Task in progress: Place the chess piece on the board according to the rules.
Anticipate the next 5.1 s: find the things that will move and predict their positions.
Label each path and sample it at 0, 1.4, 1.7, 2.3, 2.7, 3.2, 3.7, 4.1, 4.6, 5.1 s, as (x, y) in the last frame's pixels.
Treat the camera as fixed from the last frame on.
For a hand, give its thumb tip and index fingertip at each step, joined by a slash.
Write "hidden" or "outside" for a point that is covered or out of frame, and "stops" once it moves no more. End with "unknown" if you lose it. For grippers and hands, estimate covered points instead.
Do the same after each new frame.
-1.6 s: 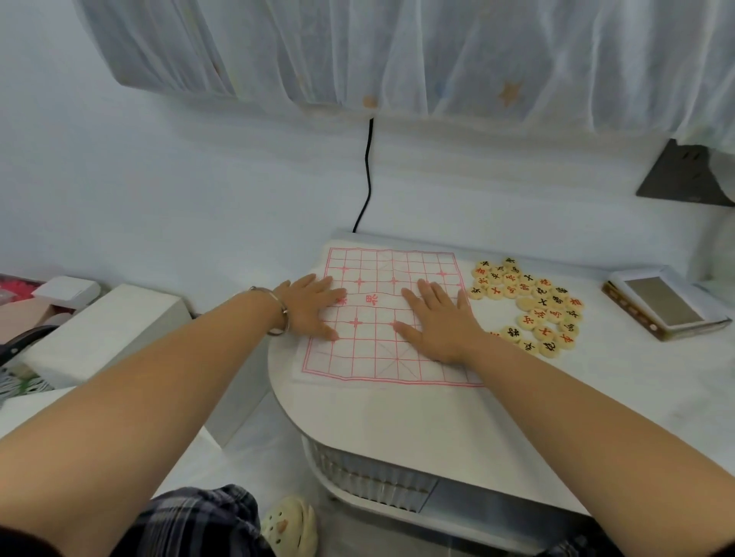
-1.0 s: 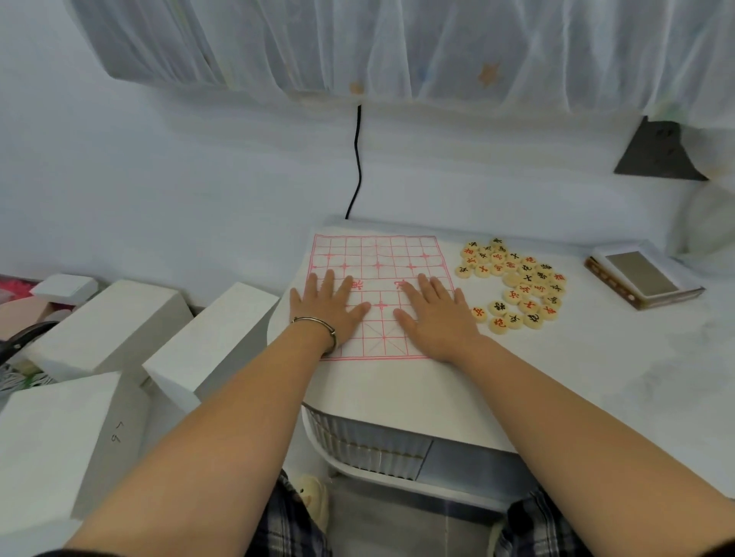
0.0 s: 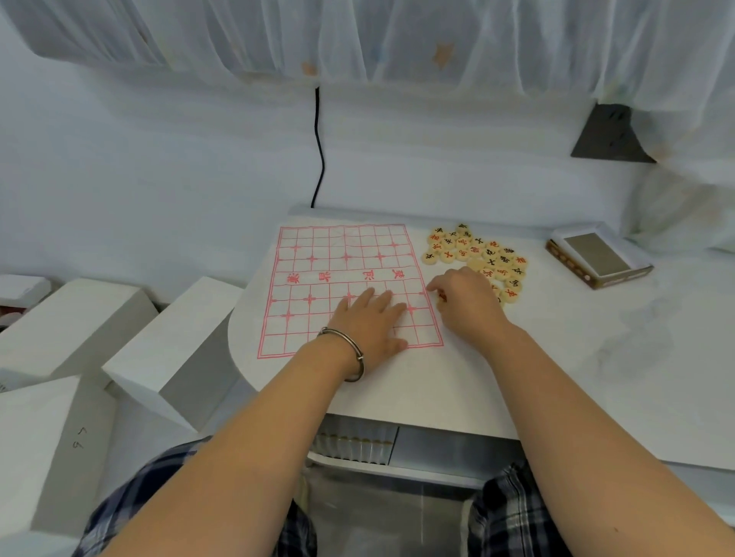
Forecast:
left hand: (405, 334)/(405, 296) (459, 273)/(454, 253) (458, 272)/(453, 253) (440, 267)/(436, 249) (435, 255)/(429, 245) (421, 271)/(407, 245) (429, 269)/(414, 237) (452, 268)/(438, 233) (452, 267)/(442, 238) (466, 274)/(459, 243)
right hand: (442, 291)/(426, 279) (490, 271)/(478, 262) (498, 278)/(480, 266) (469, 288)/(459, 276) (468, 280)/(458, 270) (437, 238)/(431, 230) (446, 242)/(439, 243) (490, 216)/(477, 214) (509, 225)/(489, 223) (535, 249)/(521, 247)

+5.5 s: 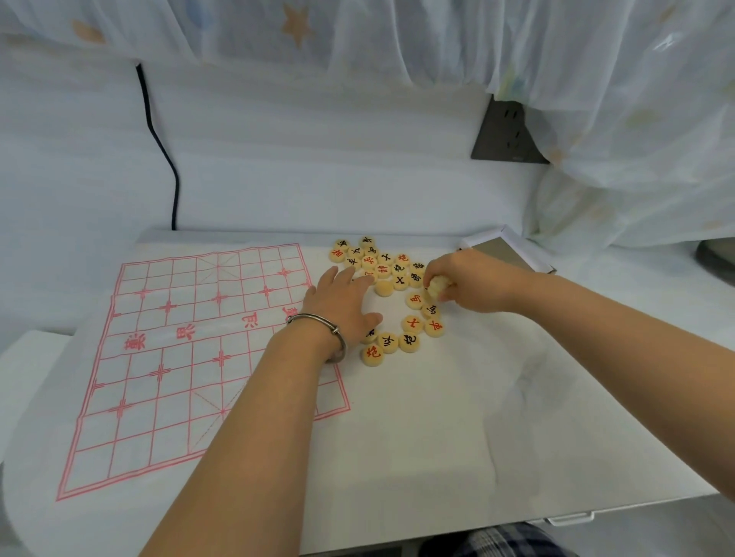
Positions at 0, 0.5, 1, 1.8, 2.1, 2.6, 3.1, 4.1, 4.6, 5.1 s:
red soldier chess piece: hidden hidden (371, 248) (346, 249) (218, 299) (169, 330) (95, 383) stops
red soldier chess piece: hidden hidden hidden hidden (225, 291) (173, 323) (102, 370) (156, 369) stops
red soldier chess piece: hidden hidden hidden hidden hidden hidden hidden (181, 339) (224, 346) (227, 353)
red soldier chess piece: hidden hidden hidden hidden hidden hidden hidden hidden (220, 342) (245, 321)
left hand: (381, 310)/(371, 268) (378, 358)/(354, 269) (364, 342)/(328, 267) (319, 346)/(284, 263) (146, 374)/(107, 296) (151, 411)/(127, 322) (114, 434)/(105, 327) (142, 410)/(121, 308) (176, 410)/(168, 315) (196, 405)/(192, 315)
right hand: (448, 291)/(426, 286) (426, 282)/(409, 276) (381, 249)/(367, 247) (343, 259)/(337, 251) (221, 305)/(217, 301) (168, 331)/(169, 327) (93, 385)/(93, 371) (152, 379)/(150, 341) (202, 381)/(212, 349) (218, 358)/(232, 323)

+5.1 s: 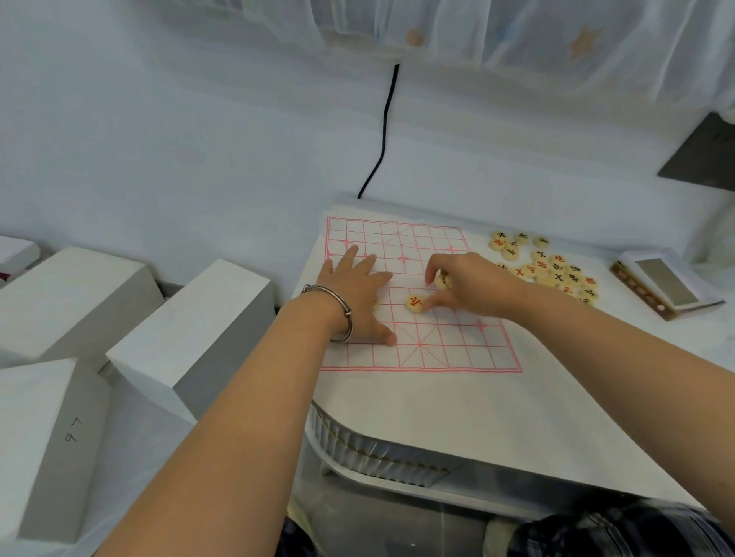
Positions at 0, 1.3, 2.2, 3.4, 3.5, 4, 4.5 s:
red soldier chess piece: (444, 279) (456, 306) (454, 306) hidden hidden hidden hidden
left hand: (397, 335)/(392, 267) (460, 320)/(458, 270) (464, 303)/(455, 289) (511, 285)/(503, 258) (517, 282)/(508, 254) (524, 272)/(515, 235) (519, 276)/(508, 248)
right hand: (416, 304)/(424, 280) (476, 311)/(488, 305) (488, 308)/(480, 297) (545, 270)/(537, 262) (552, 265)/(545, 249) (596, 278)/(586, 255) (624, 248)/(591, 255)

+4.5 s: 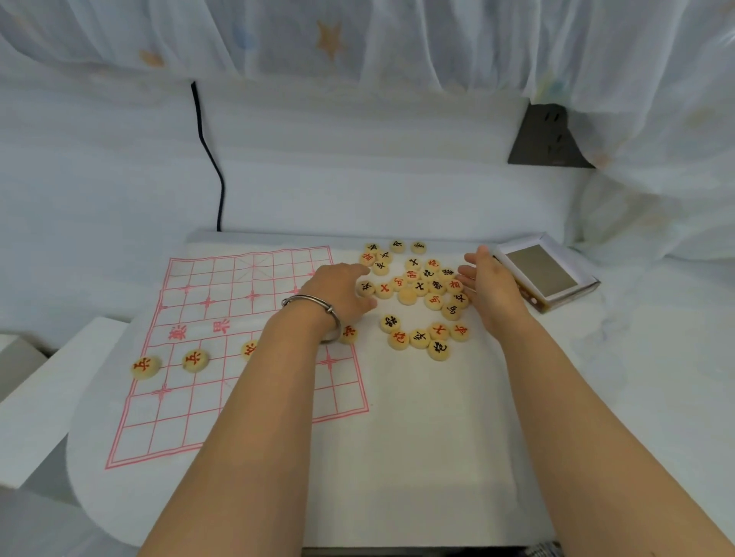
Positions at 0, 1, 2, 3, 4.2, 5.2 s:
red cannon chess piece: (399, 339) (400, 337) (364, 279) (365, 281) (265, 393) (155, 382)
red cannon chess piece: (432, 266) (432, 266) (433, 266) (439, 249) (331, 356) hidden
left hand: (375, 295)/(368, 264) (408, 342)/(410, 308) (367, 278)/(359, 267) (370, 278)/(362, 263) (268, 390)/(269, 373) (163, 378)/(160, 360)
right hand: (480, 246)/(460, 256) (467, 345)/(471, 330) (454, 273)/(437, 257) (436, 252)/(431, 243) (331, 357)/(318, 329) (263, 361)/(247, 338)

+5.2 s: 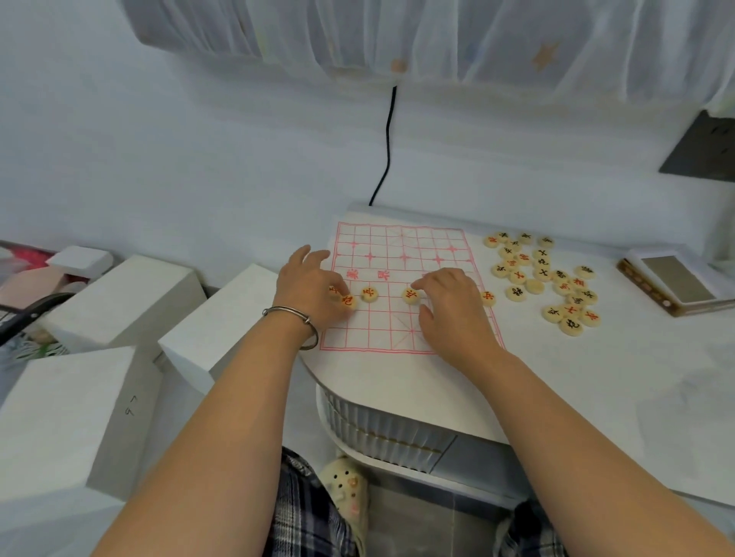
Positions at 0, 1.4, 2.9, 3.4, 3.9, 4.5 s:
handful of round wooden chess pieces: hidden hidden (592, 272) (588, 304) (586, 273) (599, 253)
left hand: (353, 299)/(348, 288) (504, 270)/(498, 253) (525, 283)/(521, 256) (520, 284)/(516, 253) (497, 271)/(488, 245) (503, 275)/(494, 249)
right hand: (428, 301)/(414, 283) (531, 285)/(523, 267) (587, 285)/(589, 287) (582, 326)/(590, 322) (593, 277)/(579, 264) (591, 252)/(599, 260)

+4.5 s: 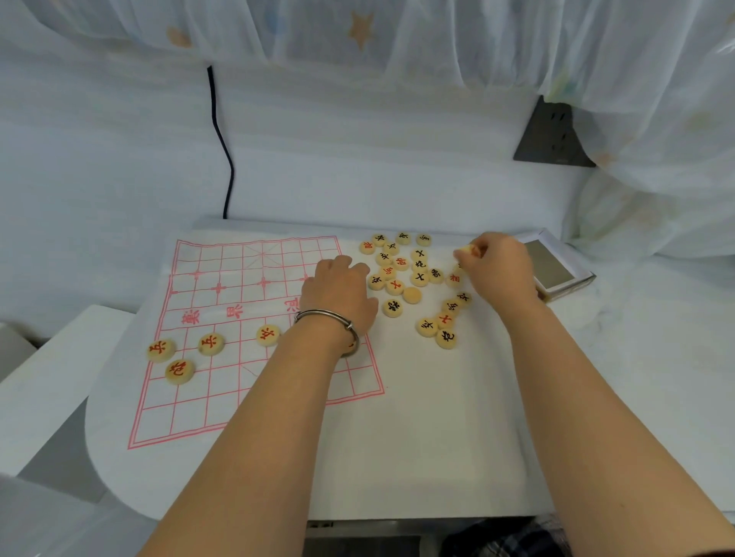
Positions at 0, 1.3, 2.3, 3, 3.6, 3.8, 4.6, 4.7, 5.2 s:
handful of round wooden chess pieces: (469, 251) (443, 308) (397, 257) (371, 280) (278, 377) (274, 393) (250, 388) (239, 399) (241, 407)
left hand: (373, 291)/(363, 261) (370, 292)/(362, 260) (362, 281)/(353, 251) (325, 315)/(325, 275) (218, 388)/(218, 329) (187, 408)/(202, 352) (186, 387)/(211, 337) (187, 387)/(211, 335) (166, 377)/(190, 330)
right hand: (461, 251)/(470, 259) (441, 321)/(442, 314) (413, 259)/(402, 257) (391, 284)/(372, 273) (289, 381)/(270, 377) (287, 397)/(267, 388) (232, 413)/(238, 379) (222, 426)/(231, 394) (221, 441)/(234, 395)

